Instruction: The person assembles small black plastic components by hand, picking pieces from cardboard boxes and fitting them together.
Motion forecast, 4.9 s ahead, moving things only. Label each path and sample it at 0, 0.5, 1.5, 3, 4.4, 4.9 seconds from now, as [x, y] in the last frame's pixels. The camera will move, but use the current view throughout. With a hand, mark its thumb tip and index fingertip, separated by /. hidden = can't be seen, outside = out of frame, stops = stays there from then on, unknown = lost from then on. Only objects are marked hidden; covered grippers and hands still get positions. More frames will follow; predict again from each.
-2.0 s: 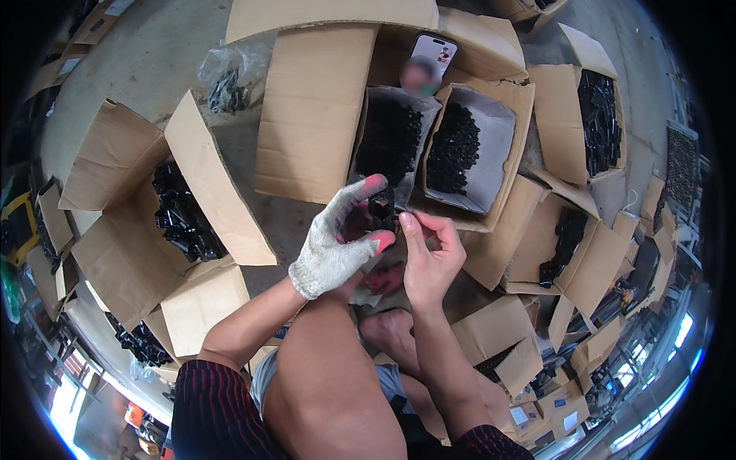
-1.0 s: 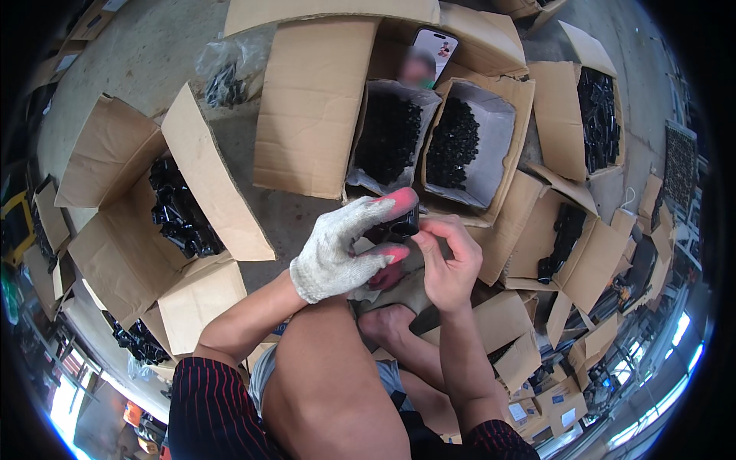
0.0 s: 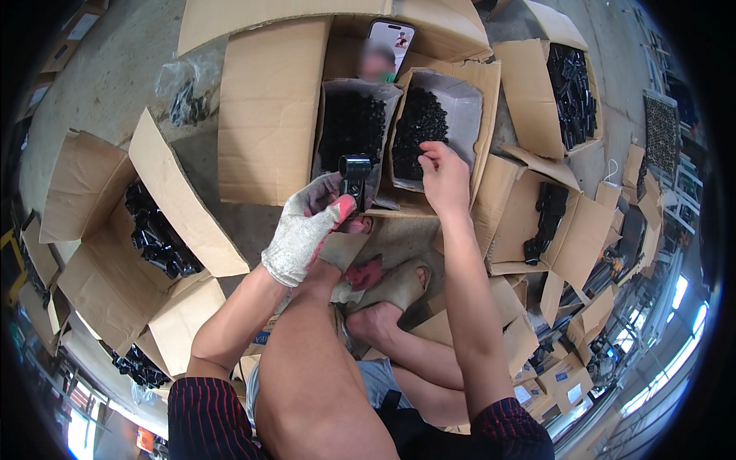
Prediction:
left hand: [351, 199]/[350, 180] [353, 201]/[351, 179] [375, 205]/[358, 171] [368, 203]/[354, 174] stops
right hand: [423, 154]/[424, 145] [419, 150]/[421, 147] [381, 187]/[383, 178] [376, 194]/[377, 183] [373, 197]/[378, 189] [368, 196]/[379, 191]

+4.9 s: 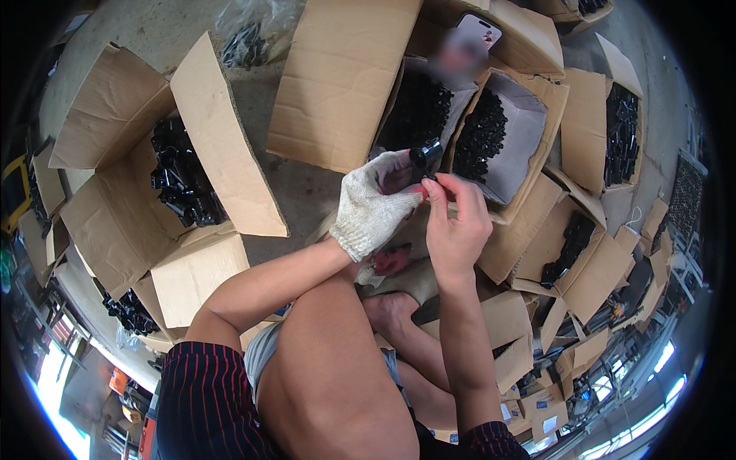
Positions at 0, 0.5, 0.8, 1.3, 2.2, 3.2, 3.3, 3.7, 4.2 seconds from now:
right hand: [428, 182]/[440, 180] [425, 176]/[435, 176] [427, 181]/[436, 179] [428, 187]/[433, 176] [440, 178]/[444, 169] [447, 177]/[450, 168] [446, 176]/[448, 169] [446, 167]/[448, 176] [447, 170]/[447, 177]

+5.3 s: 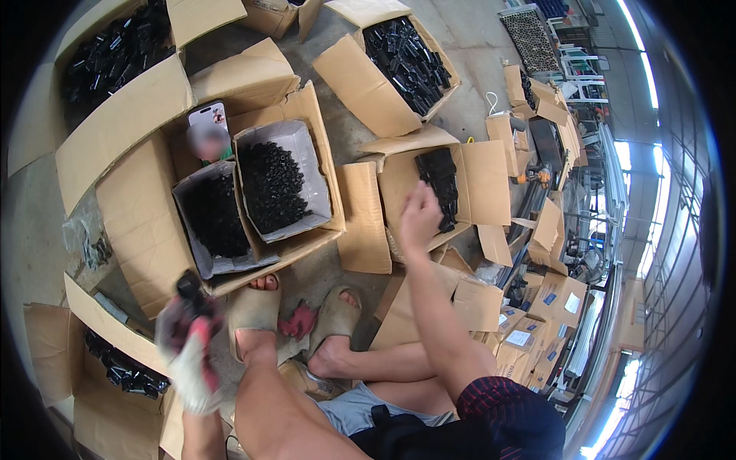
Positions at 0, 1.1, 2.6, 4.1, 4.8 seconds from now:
black plastic clamp: [192, 294] [104, 368] hidden hidden hidden
black plastic clamp: hidden [382, 209] [252, 266] [213, 269] [231, 272]
small black screw: hidden hidden hidden [226, 255] [245, 266]
left hand: [193, 321]/[177, 296] [272, 292]/[241, 237] [265, 297]/[236, 243] [232, 285]/[194, 248] [254, 297]/[213, 258]
right hand: [416, 187]/[406, 200] [388, 215]/[389, 206] [253, 281]/[252, 237] [233, 256]/[235, 246] [252, 270]/[252, 261]

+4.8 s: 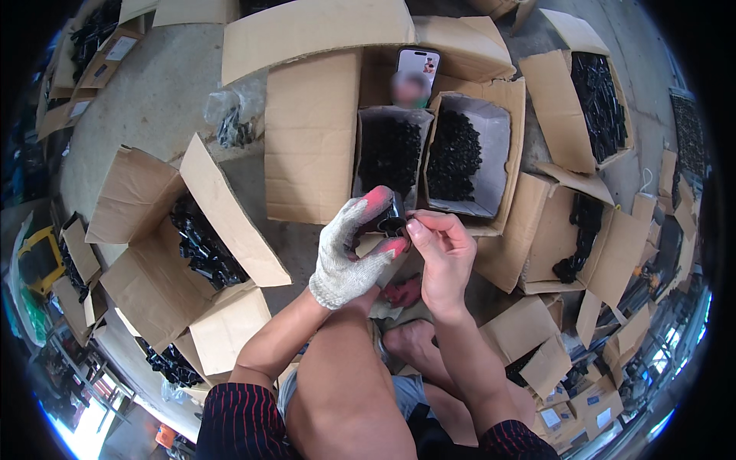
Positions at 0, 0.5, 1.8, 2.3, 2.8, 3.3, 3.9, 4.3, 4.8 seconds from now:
black plastic clamp: [389, 216] [407, 207] [402, 198] [402, 193] [401, 192] [401, 193] [401, 194] [401, 195] [392, 197]
left hand: [397, 251]/[379, 194] [404, 240]/[383, 174] [404, 219]/[399, 207] [409, 215]/[399, 201] [408, 215]/[400, 203] [408, 217]/[398, 204] [410, 216]/[398, 203] [413, 219]/[398, 203] [402, 221]/[395, 203]
right hand: [412, 225]/[416, 217] [413, 217]/[411, 203] [452, 167]/[451, 163] [419, 209]/[417, 201] [418, 206]/[416, 198] [415, 205]/[414, 196] [411, 196]/[424, 204] [411, 200]/[425, 215] [411, 203]/[421, 223]

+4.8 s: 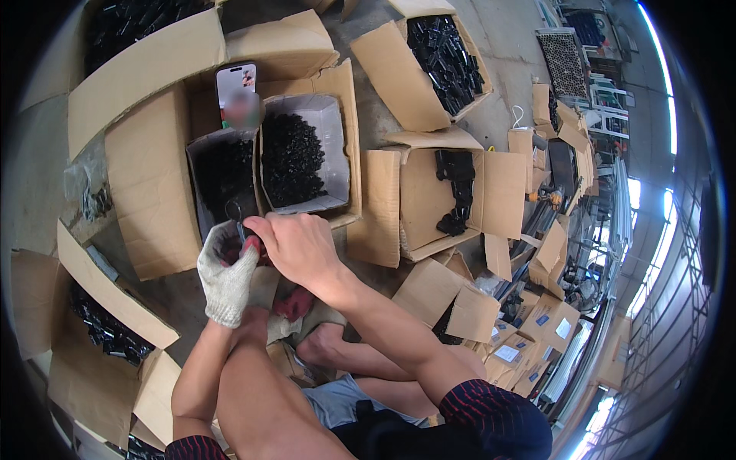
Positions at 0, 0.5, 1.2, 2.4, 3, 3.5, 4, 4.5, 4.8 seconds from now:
black plastic clamp: hidden [445, 161] [439, 168] [279, 249] [239, 268] [228, 260] [248, 261] [261, 262] [273, 264]
small black screw: hidden hidden hidden hidden hidden [232, 199] [257, 260] [275, 263] [289, 265]
left hand: [255, 241]/[244, 226] [86, 338]/[92, 318] [302, 293]/[293, 240] [284, 287]/[266, 232] [257, 292]/[226, 242] [248, 285]/[213, 238] [263, 289]/[228, 229] [272, 303]/[246, 242] [278, 306]/[256, 248]
right hand: [255, 221]/[275, 236] [438, 161]/[453, 156] [442, 179]/[443, 171] [283, 265]/[282, 225] [247, 196]/[241, 185] [233, 208]/[227, 200] [263, 262]/[260, 253] [272, 266]/[278, 257] [283, 270]/[293, 257]

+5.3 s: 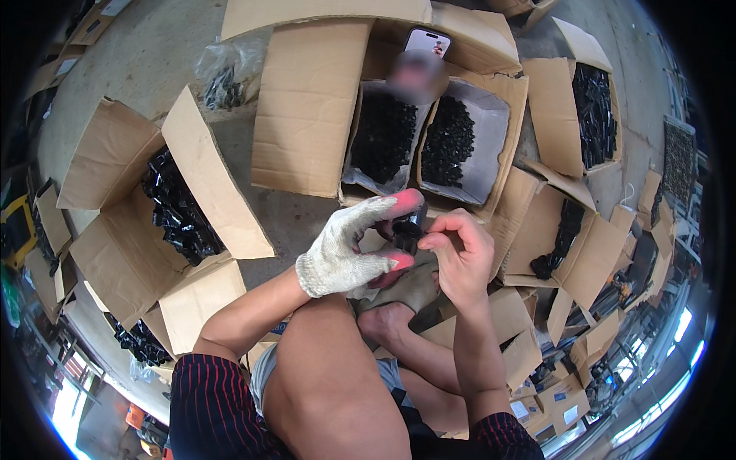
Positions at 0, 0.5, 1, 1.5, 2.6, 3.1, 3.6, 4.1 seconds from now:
black plastic clamp: [407, 228] [405, 225] [402, 202] [393, 187] [381, 188] [384, 188] [389, 187] [390, 187]
left hand: [392, 266]/[404, 202] [397, 267]/[400, 198] [389, 232]/[399, 171] [390, 199]/[387, 185] [383, 205]/[376, 192] [388, 203]/[379, 195] [392, 206]/[381, 186] [394, 207]/[381, 191]
right hand: [417, 236]/[430, 232] [417, 224]/[424, 227] [397, 215]/[401, 198] [438, 158]/[438, 152] [451, 169]/[454, 160] [450, 168]/[450, 163] [407, 193]/[410, 184] [401, 193]/[408, 188]

